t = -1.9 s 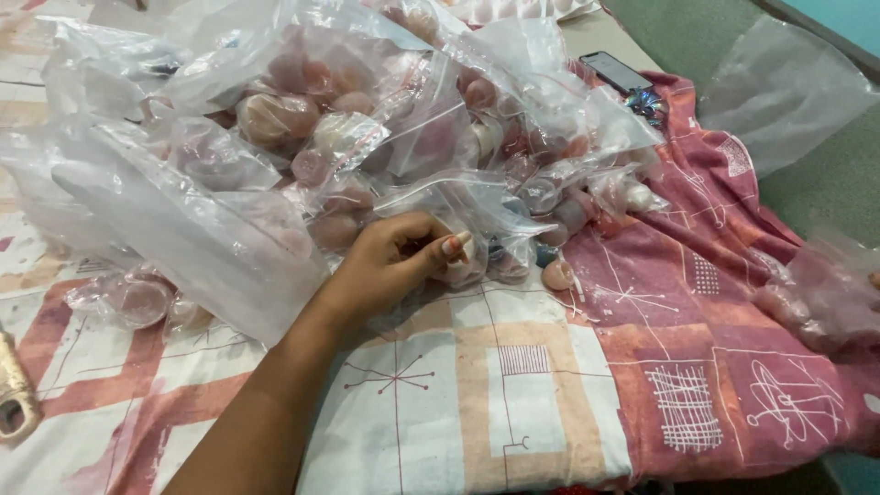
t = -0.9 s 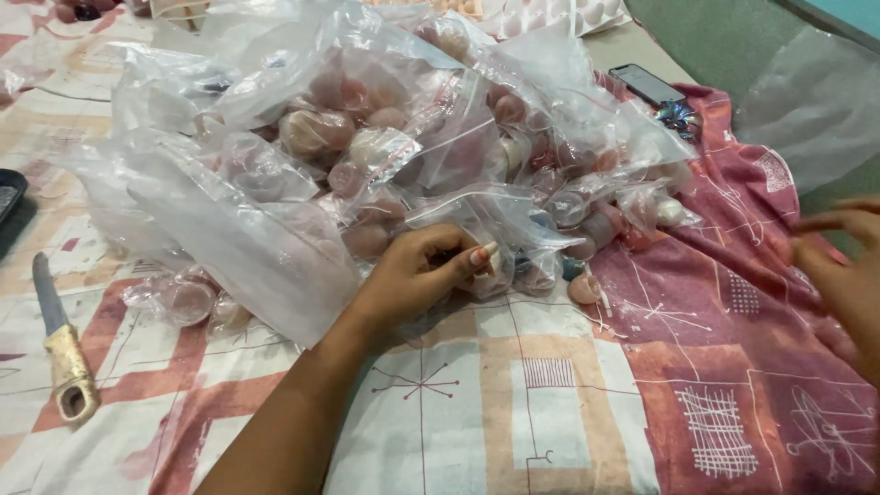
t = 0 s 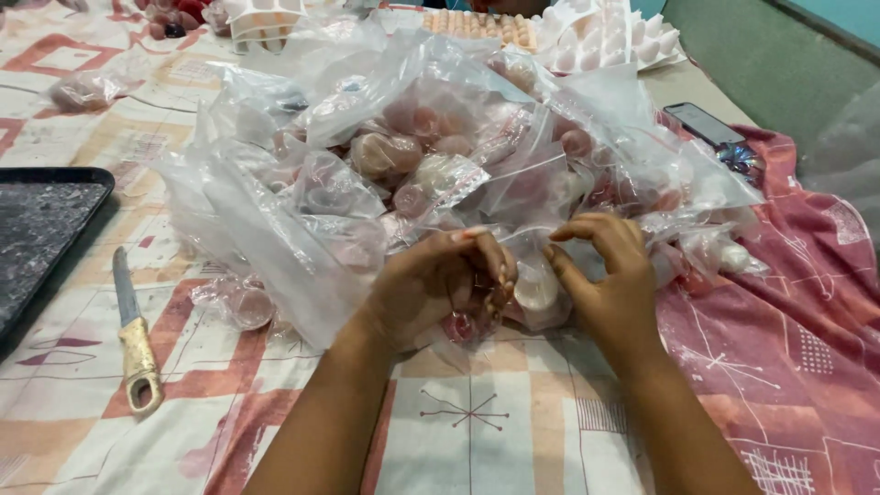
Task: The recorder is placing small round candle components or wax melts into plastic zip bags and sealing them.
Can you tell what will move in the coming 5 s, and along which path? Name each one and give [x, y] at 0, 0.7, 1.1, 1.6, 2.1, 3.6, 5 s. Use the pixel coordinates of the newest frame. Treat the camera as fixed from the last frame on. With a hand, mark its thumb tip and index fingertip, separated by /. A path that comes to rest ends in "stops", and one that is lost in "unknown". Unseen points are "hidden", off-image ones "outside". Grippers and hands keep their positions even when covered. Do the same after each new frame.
clear zip bag of red and pink wax cups: [533, 279] [530, 271] [526, 279] [505, 316] [495, 338] [514, 329] [524, 329]
round white wax cup: [536, 289] [535, 288] [523, 298] [501, 339] [487, 348] [511, 335] [517, 332]
large frosted plastic bag: [268, 247] [203, 227] [201, 250] stops
left hand: [469, 234]/[490, 272] [36, 196]/[96, 213] [497, 235]/[476, 191] [515, 258]/[516, 261] [520, 271]/[521, 271] [529, 266]/[501, 234] [528, 272]/[531, 262]
right hand: [546, 255]/[558, 238] [579, 247]/[579, 233] [568, 257]/[565, 239] [571, 267]/[552, 265] [537, 302]/[530, 306] [557, 275]/[550, 286] [554, 277]/[543, 275]

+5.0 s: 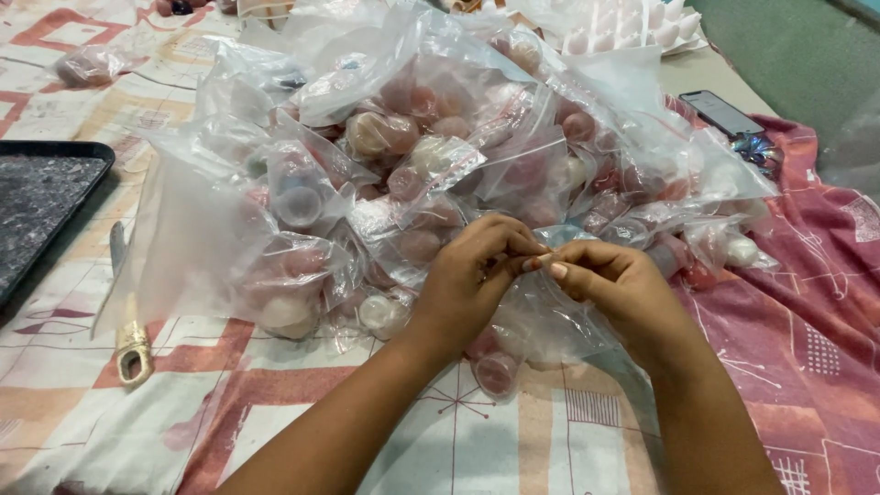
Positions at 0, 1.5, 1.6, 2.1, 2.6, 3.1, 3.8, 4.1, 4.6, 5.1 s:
clear zip bag of red and pink wax cups: [525, 325] [507, 315] [509, 311] [509, 316] [510, 318] [518, 340] [505, 308] [508, 292] [491, 327] [505, 334]
round white wax cup: [520, 327] [514, 329] [516, 326] [509, 326] [510, 327] [586, 294] [684, 252] hidden hidden hidden
left hand: [531, 265]/[534, 255] [503, 236]/[509, 224] [503, 233]/[512, 216] [540, 282]/[537, 260] [543, 267]/[532, 249] [560, 312]/[555, 289] [535, 259]/[519, 243] [534, 247]/[515, 243] [543, 270]/[529, 261] [524, 268]/[527, 255]
right hand: [560, 272]/[548, 269] [559, 281]/[558, 278] [558, 280]/[556, 276] [564, 274]/[555, 269] [566, 280]/[568, 251] [533, 335]/[524, 269] [687, 226]/[669, 229] [654, 272]/[681, 307] [640, 248]/[626, 255] [585, 304]/[571, 313]

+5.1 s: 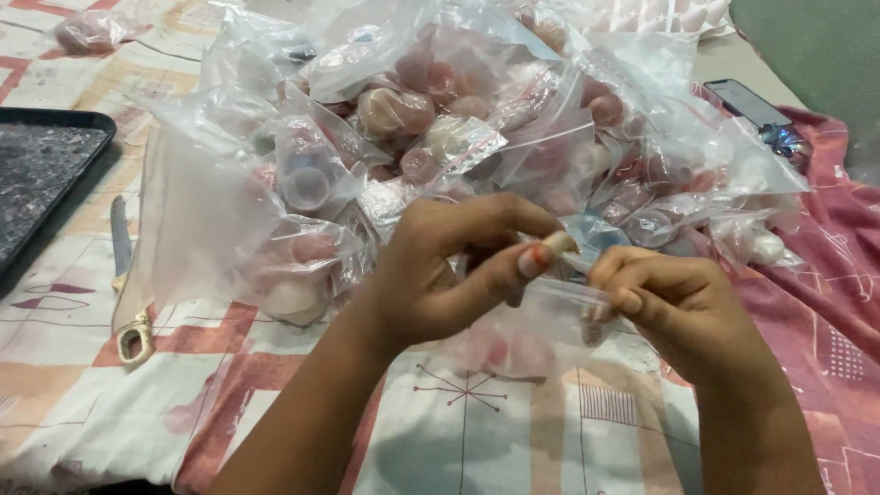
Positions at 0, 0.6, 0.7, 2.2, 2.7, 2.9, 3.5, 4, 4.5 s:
clear zip bag of red and pink wax cups: [523, 327] [507, 299] [504, 301] [515, 305] [512, 306] [515, 307] [510, 307] stops
left hand: [550, 259]/[553, 244] [517, 228]/[506, 209] [519, 237]/[504, 213] [545, 260]/[534, 228] [544, 256]/[523, 240] [543, 259]/[516, 245] [544, 252]/[520, 238] [539, 257]/[517, 240] [538, 261]/[500, 251]
right hand: [607, 298]/[590, 307] [595, 263]/[595, 241] [593, 260]/[603, 239] [563, 271]/[573, 256] [558, 265]/[567, 252] [550, 270]/[558, 252] [553, 267]/[563, 253] [560, 274]/[563, 263] [562, 276]/[566, 261]

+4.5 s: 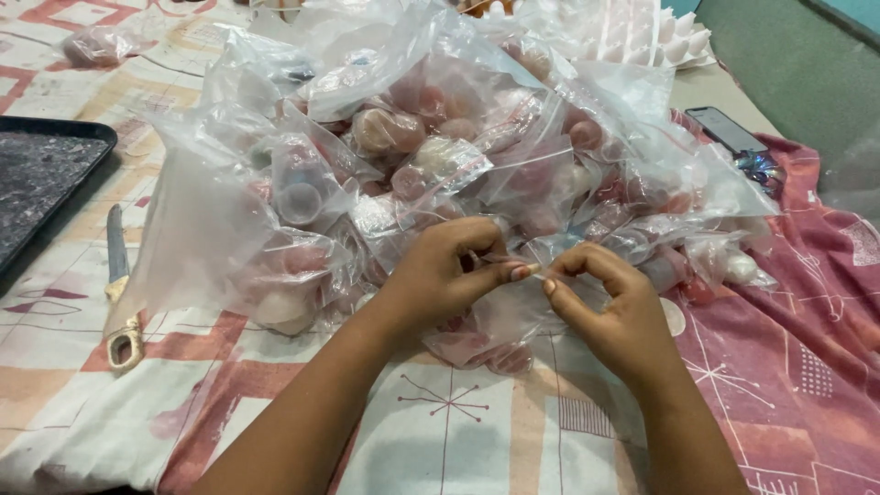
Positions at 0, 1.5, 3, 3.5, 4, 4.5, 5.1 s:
left hand: [525, 277]/[489, 267] [521, 283]/[503, 271] [514, 282]/[512, 260] [518, 278]/[508, 271] [525, 282]/[502, 278] [521, 265]/[501, 259] [523, 270]/[497, 262]

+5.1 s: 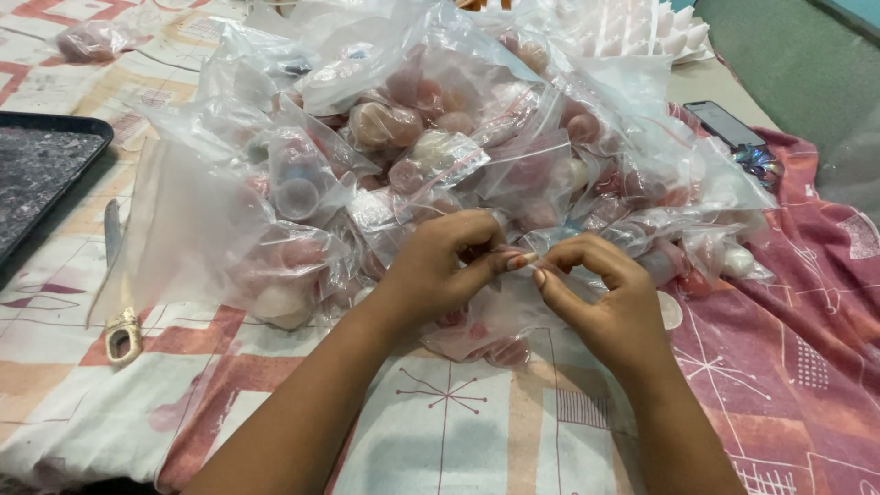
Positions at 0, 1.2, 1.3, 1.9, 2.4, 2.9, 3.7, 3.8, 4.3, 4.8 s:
left hand: [519, 264]/[493, 256] [521, 264]/[502, 255] [521, 265]/[503, 256] [525, 269]/[506, 259] [521, 266]/[511, 256] [498, 234]/[488, 232] [507, 251]/[489, 242] [507, 251]/[489, 242] [503, 247]/[484, 242] [501, 244]/[479, 242]
right hand: [541, 280]/[545, 268] [539, 282]/[545, 276] [538, 281]/[542, 272] [535, 281]/[540, 271] [536, 279]/[535, 266] [556, 280]/[564, 268] [559, 277]/[564, 268] [558, 276]/[564, 266] [565, 276]/[566, 268] [571, 277]/[574, 268]

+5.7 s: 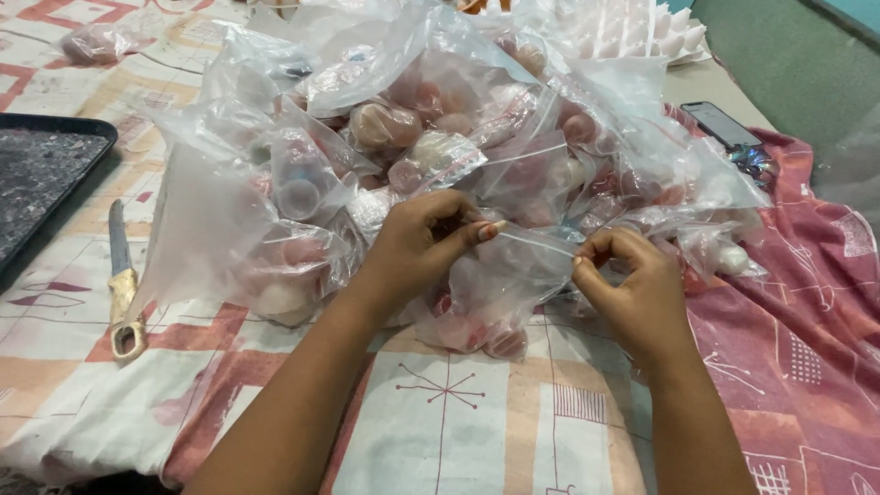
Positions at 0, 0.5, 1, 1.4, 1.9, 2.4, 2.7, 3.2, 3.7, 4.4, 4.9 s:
clear zip bag of red and pink wax cups: [492, 289] [494, 291] [494, 291] [517, 278] [690, 334] [830, 379] outside hidden hidden hidden hidden
clear zip bag of blue wax pieces: hidden hidden hidden hidden [571, 267] [571, 267] [571, 267] [563, 255] [547, 289] [526, 318] [524, 316]
left hand: [495, 235]/[477, 232] [495, 234]/[478, 234] [502, 239]/[486, 237] [497, 230]/[494, 228] [488, 217]/[488, 236] [481, 219]/[481, 238] [495, 231]/[485, 248] [509, 261]/[489, 261] [509, 231]/[509, 215] [530, 272]/[525, 252] [529, 262]/[522, 251]
right hand: [579, 269]/[584, 264] [574, 265]/[576, 256] [560, 264]/[565, 251] [593, 254]/[594, 247] unknown

